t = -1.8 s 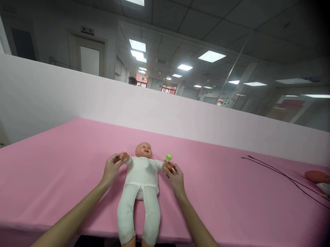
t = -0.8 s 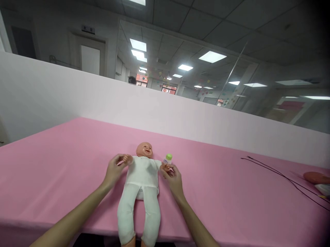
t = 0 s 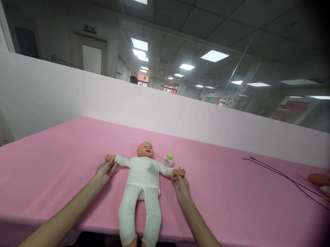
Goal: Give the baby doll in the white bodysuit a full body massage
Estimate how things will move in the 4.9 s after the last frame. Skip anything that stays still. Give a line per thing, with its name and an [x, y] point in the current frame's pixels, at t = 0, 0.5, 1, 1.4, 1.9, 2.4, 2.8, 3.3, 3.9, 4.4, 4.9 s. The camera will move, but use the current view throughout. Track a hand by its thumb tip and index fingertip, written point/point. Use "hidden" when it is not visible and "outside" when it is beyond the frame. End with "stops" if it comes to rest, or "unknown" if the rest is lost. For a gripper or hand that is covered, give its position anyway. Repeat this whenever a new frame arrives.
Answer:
left hand: [115, 156]/[114, 158] [136, 171]/[138, 171] [120, 157]/[119, 157] [134, 176]/[140, 175] [115, 157]/[110, 150] [110, 160]/[108, 158] [166, 151]/[169, 156] [165, 153]/[173, 157] [149, 161]/[158, 160] [132, 169]/[129, 159] [119, 167]/[116, 157]
right hand: [176, 169]/[176, 171] [156, 178]/[156, 174] [169, 167]/[172, 169] [154, 184]/[148, 181] [178, 167]/[182, 168] unknown

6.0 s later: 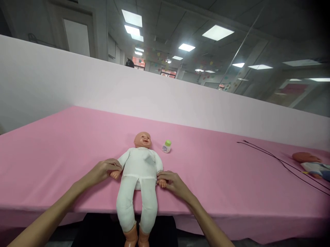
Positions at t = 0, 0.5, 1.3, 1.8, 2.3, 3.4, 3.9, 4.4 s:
left hand: [117, 170]/[124, 172] [132, 141]/[129, 143] [128, 149]/[128, 144] [126, 148]/[127, 143] [125, 154]/[125, 152] [125, 157]/[128, 155] [124, 142]/[119, 140] [109, 149]/[107, 152]
right hand: [160, 183]/[157, 181] [155, 142]/[155, 148] [160, 153]/[159, 150] [160, 152]/[160, 153] [162, 159]/[160, 154] [159, 155]/[157, 150] [164, 145]/[163, 145] [176, 156]/[178, 160]

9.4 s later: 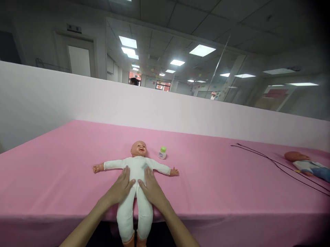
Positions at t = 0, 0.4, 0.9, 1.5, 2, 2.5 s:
left hand: [134, 179]/[130, 168] [138, 166]/[133, 158] [135, 179]/[133, 168] [123, 208]/[124, 193] unknown
right hand: [140, 179]/[145, 168] [144, 164]/[148, 158] [139, 177]/[141, 166] [148, 165]/[150, 159] [169, 168]/[174, 172] [170, 158]/[169, 162]

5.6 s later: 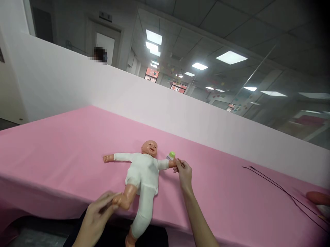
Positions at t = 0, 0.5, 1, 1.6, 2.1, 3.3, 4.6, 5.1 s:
left hand: [120, 201]/[121, 205] [126, 190]/[130, 185] [115, 215]/[119, 214] [120, 202]/[123, 197] [124, 196]/[126, 198] [133, 177]/[135, 175] [114, 177]/[117, 171] [113, 158]/[111, 156]
right hand: [175, 158]/[174, 162] [170, 158]/[171, 163] [176, 158]/[176, 164] [173, 159]/[174, 165] [173, 159]/[173, 164] [159, 166]/[161, 170] unknown

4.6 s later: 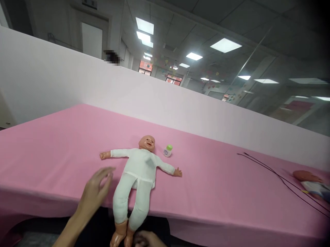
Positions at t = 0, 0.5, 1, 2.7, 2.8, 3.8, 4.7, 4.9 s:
left hand: [110, 175]/[114, 169] [109, 156]/[107, 155] [135, 144]/[133, 143] [122, 139]/[121, 144] [133, 146]/[131, 146] [139, 154]/[138, 152] [132, 146]/[131, 146] [139, 155]/[138, 153]

